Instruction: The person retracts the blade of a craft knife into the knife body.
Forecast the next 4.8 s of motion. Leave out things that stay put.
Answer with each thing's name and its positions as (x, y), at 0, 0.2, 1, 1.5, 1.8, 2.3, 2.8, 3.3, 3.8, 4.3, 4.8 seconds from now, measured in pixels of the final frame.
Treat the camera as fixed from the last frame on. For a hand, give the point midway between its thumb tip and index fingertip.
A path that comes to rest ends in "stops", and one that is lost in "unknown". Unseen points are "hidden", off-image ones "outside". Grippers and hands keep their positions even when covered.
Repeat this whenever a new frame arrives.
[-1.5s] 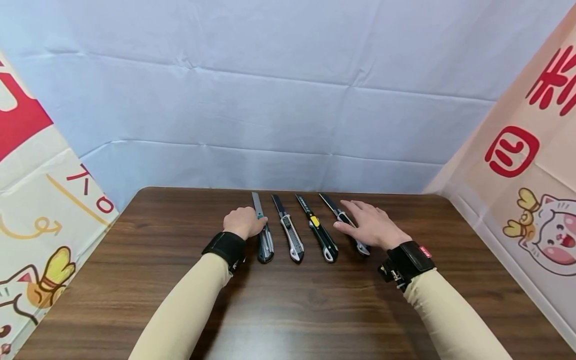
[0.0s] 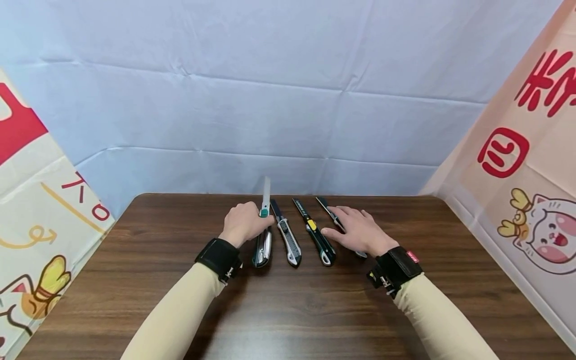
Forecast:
craft knife with teal slider: (265, 224) (273, 222) (286, 219) (290, 217) (296, 214) (298, 215) (307, 217) (305, 221) (303, 222) (299, 221) (301, 217)
left hand: (270, 222) (278, 219) (292, 212) (295, 213) (295, 227) (299, 251) (307, 258) (308, 257) (306, 258) (302, 256) (305, 246)
right hand: (331, 219) (322, 221) (297, 240) (302, 240) (305, 233) (307, 231) (308, 214) (305, 214) (302, 216) (299, 215) (302, 207)

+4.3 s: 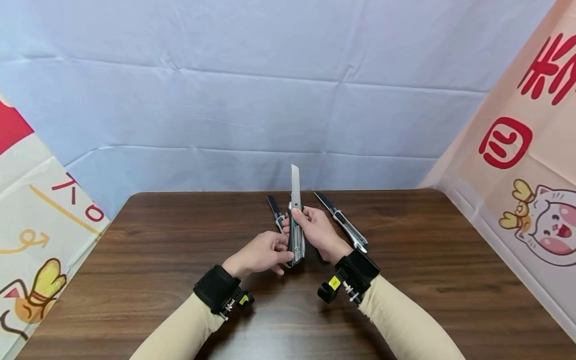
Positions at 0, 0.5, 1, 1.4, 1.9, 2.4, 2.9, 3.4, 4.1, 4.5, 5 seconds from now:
craft knife with teal slider: (296, 219) (298, 215) (300, 215) (299, 215) (297, 216) (298, 212) (297, 213) (296, 213) (295, 214) (295, 213) (294, 206)
left hand: (300, 254) (303, 244) (304, 242) (304, 242) (303, 241) (302, 244) (302, 245) (303, 246) (301, 244) stops

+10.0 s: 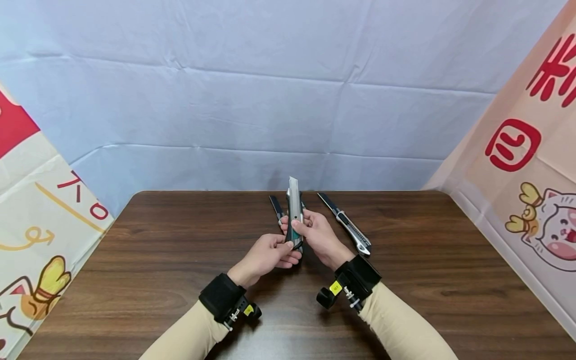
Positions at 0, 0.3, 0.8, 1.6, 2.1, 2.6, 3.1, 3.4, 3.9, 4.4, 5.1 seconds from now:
craft knife with teal slider: (294, 214) (296, 213) (294, 211) (294, 213) (294, 214) (293, 213) (293, 211) (295, 212) (306, 214) (326, 213) (356, 215)
left hand: (302, 246) (302, 247) (301, 244) (300, 244) (301, 245) (300, 243) (300, 242) (301, 243) (309, 239) (329, 237) (351, 237)
right hand: (296, 217) (296, 215) (296, 215) (296, 218) (296, 219) (295, 219) (296, 217) (298, 220) (311, 218) (332, 217) (362, 218)

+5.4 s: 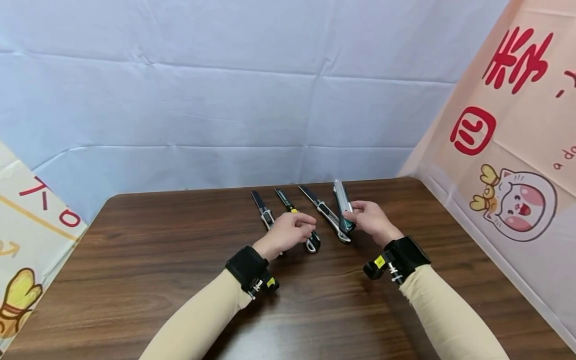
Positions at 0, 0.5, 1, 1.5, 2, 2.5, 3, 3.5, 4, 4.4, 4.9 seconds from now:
craft knife with teal slider: (344, 206) (360, 210) (367, 214) stops
left hand: (321, 225) (306, 225) (306, 227) (297, 227) (285, 226) (269, 227) (278, 235) (282, 231) (275, 232) (278, 227) (285, 231)
right hand: (352, 208) (368, 213) (376, 215) (381, 217) (380, 210) (335, 206) (314, 211) (314, 214) (308, 219) (295, 215) (286, 217)

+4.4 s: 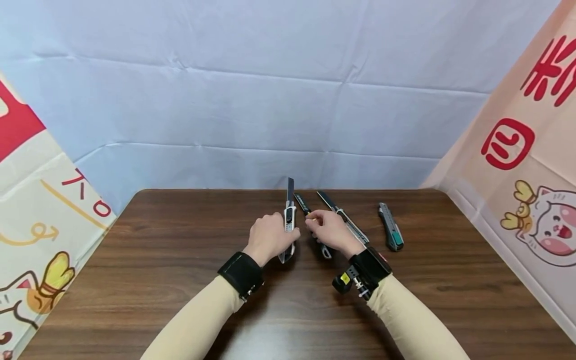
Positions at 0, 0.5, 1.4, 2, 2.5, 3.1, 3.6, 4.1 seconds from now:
silver craft knife with black blade: (289, 220) (296, 221) (303, 219) (300, 217) stops
left hand: (295, 231) (302, 235) (307, 242) (305, 246) (306, 241) stops
right hand: (313, 220) (303, 221) (311, 216) (307, 212) (302, 206) stops

